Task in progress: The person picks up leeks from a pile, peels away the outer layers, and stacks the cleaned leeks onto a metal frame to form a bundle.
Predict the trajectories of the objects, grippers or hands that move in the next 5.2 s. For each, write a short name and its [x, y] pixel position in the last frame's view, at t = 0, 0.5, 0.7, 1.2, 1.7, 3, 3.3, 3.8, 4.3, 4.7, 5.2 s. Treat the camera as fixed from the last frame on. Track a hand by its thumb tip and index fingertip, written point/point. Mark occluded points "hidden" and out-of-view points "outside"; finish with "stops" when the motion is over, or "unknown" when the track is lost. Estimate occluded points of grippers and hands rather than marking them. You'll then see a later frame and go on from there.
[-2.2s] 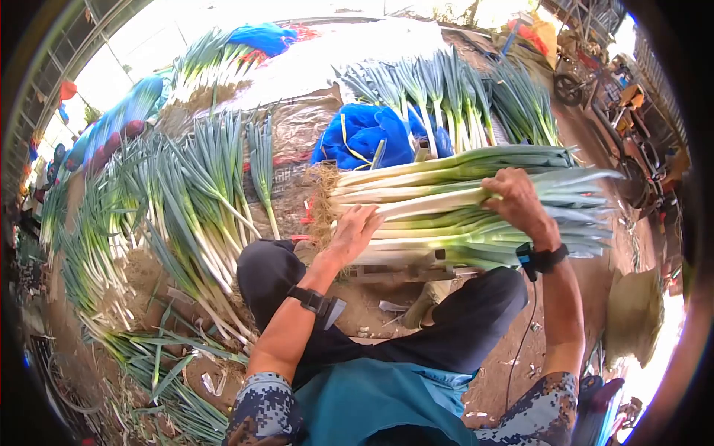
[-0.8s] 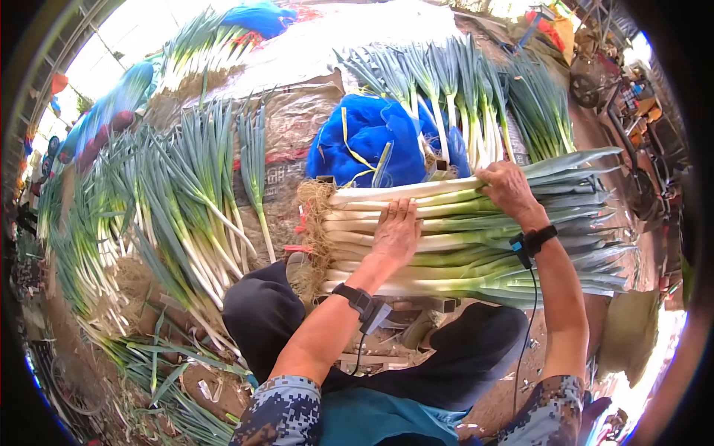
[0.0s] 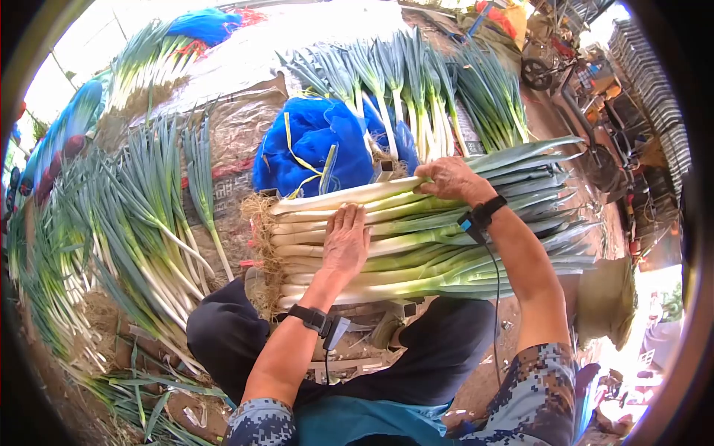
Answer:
long leek with white stalk: [415, 182] [434, 179] [447, 174] [446, 173] [446, 176] [431, 180] [424, 179] [418, 180] [413, 187] [421, 185] [412, 186]
left hand: [366, 230]/[359, 206] [352, 202]/[340, 199] [349, 204]/[341, 198] [348, 205]/[340, 195] [348, 206]/[342, 195] [340, 192]/[331, 190] [312, 183]/[306, 174] [307, 207]/[303, 203] stops
right hand: [418, 192]/[426, 181] [423, 194]/[425, 178] [458, 195]/[466, 179] [468, 189]/[474, 174] [463, 192]/[470, 173] [448, 182]/[450, 165] [450, 184]/[451, 162] [439, 177]/[441, 168] [435, 177]/[446, 180] [442, 183]/[452, 177] [431, 177]/[439, 175]

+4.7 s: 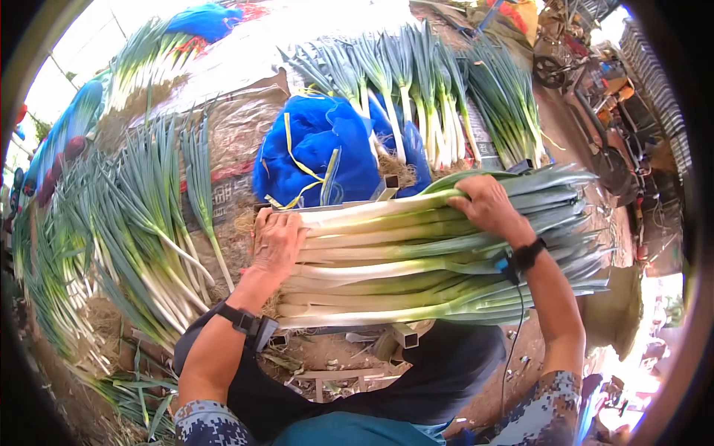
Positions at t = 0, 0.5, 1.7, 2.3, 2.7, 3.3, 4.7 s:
long leek with white stalk: [430, 202] [421, 202] [423, 200] [404, 207] [405, 208] [411, 202] [411, 202]
left hand: [303, 230]/[298, 220] [304, 225]/[301, 215] [310, 238]/[311, 219] [339, 250]/[330, 225] [334, 254]/[329, 229] [330, 218]/[323, 210] [329, 256]/[309, 223]
right hand: [454, 200]/[465, 193] [442, 193]/[450, 189] [442, 201]/[444, 187] [423, 210]/[422, 194] [418, 202]/[424, 203] [475, 195]/[483, 178] [459, 247]/[467, 217]

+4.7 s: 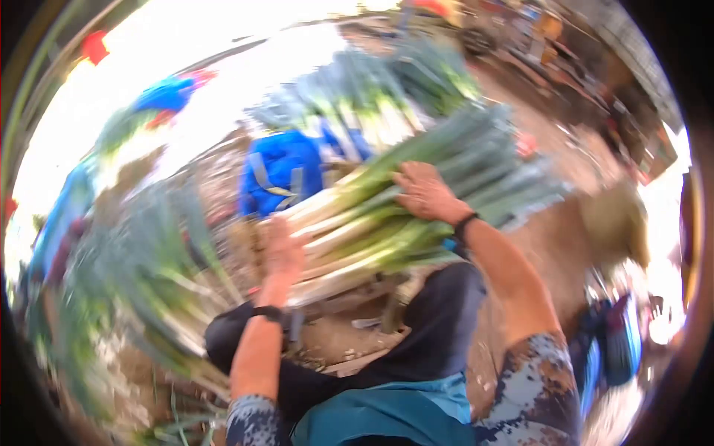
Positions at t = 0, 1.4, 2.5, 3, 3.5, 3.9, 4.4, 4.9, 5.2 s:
long leek with white stalk: hidden hidden hidden hidden hidden [191, 339] [186, 387] [220, 343] [491, 300]
left hand: [303, 238]/[282, 218] [156, 326]/[153, 319] [234, 344]/[233, 345] [206, 330]/[203, 330] [166, 351]/[160, 341] [213, 327]/[221, 325] [173, 345]/[164, 339] [241, 356]/[263, 278] [471, 310]/[470, 286]
right hand: [397, 196]/[397, 173] [409, 246]/[405, 232] [410, 242]/[406, 225] [403, 244]/[407, 229] [307, 317]/[304, 290] [233, 334]/[235, 319] [289, 439]/[280, 422] [410, 344]/[415, 313] [561, 289]/[549, 260]

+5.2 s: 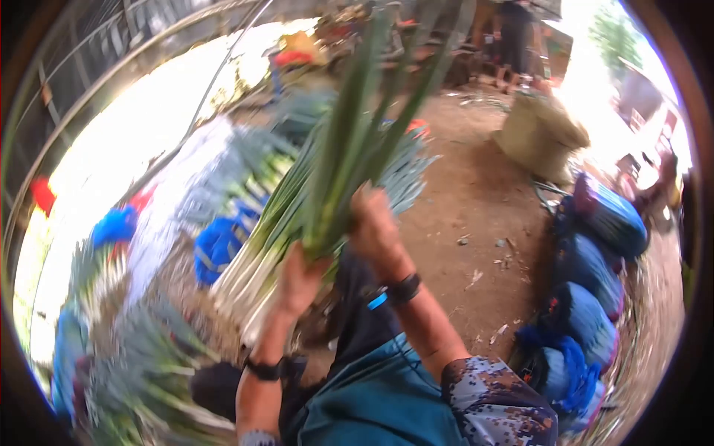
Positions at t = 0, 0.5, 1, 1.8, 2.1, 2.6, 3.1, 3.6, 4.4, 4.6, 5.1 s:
long leek with white stalk: [318, 240] [334, 221] [283, 205] [282, 249] [282, 252] [283, 264] [281, 244] [286, 260] [298, 255] stops
left hand: [325, 259]/[318, 244] [287, 340]/[279, 330] [213, 301]/[211, 292] [233, 327]/[235, 329] [231, 317]/[229, 310] [256, 292]/[255, 294] [254, 289]/[252, 295] [245, 304]/[247, 309] [250, 306]/[252, 313] [249, 305]/[251, 311] [245, 300]/[245, 296]
right hand: [349, 197]/[332, 187] [379, 151]/[360, 148] [336, 155]/[330, 157] [287, 241]/[292, 234] [292, 249]/[293, 236] [290, 264]/[289, 255] [292, 241]/[283, 237] [296, 252]/[290, 243] [308, 238]/[301, 229] [315, 214]/[313, 205] [370, 169]/[378, 176]

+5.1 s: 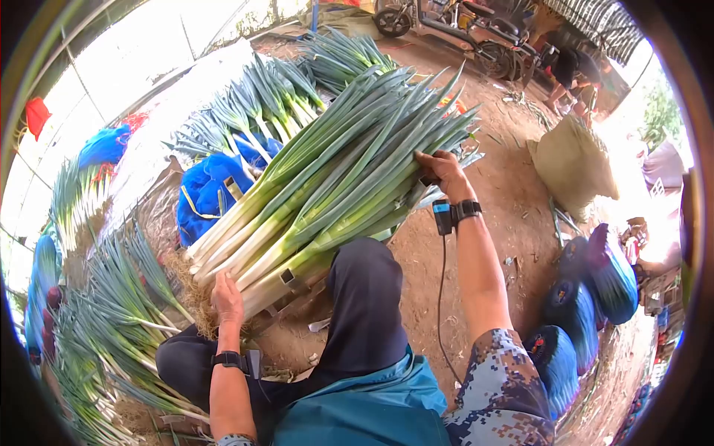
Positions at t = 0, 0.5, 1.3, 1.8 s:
long leek with white stalk: [297, 234] [290, 242] [288, 241] [261, 224]
left hand: [227, 276]/[228, 269] [238, 286]/[233, 279] [241, 291]/[233, 277] [205, 279]/[200, 262]
right hand: [418, 153]/[423, 163] [439, 193]/[438, 202] [384, 206]/[387, 219] [288, 227]/[265, 190]

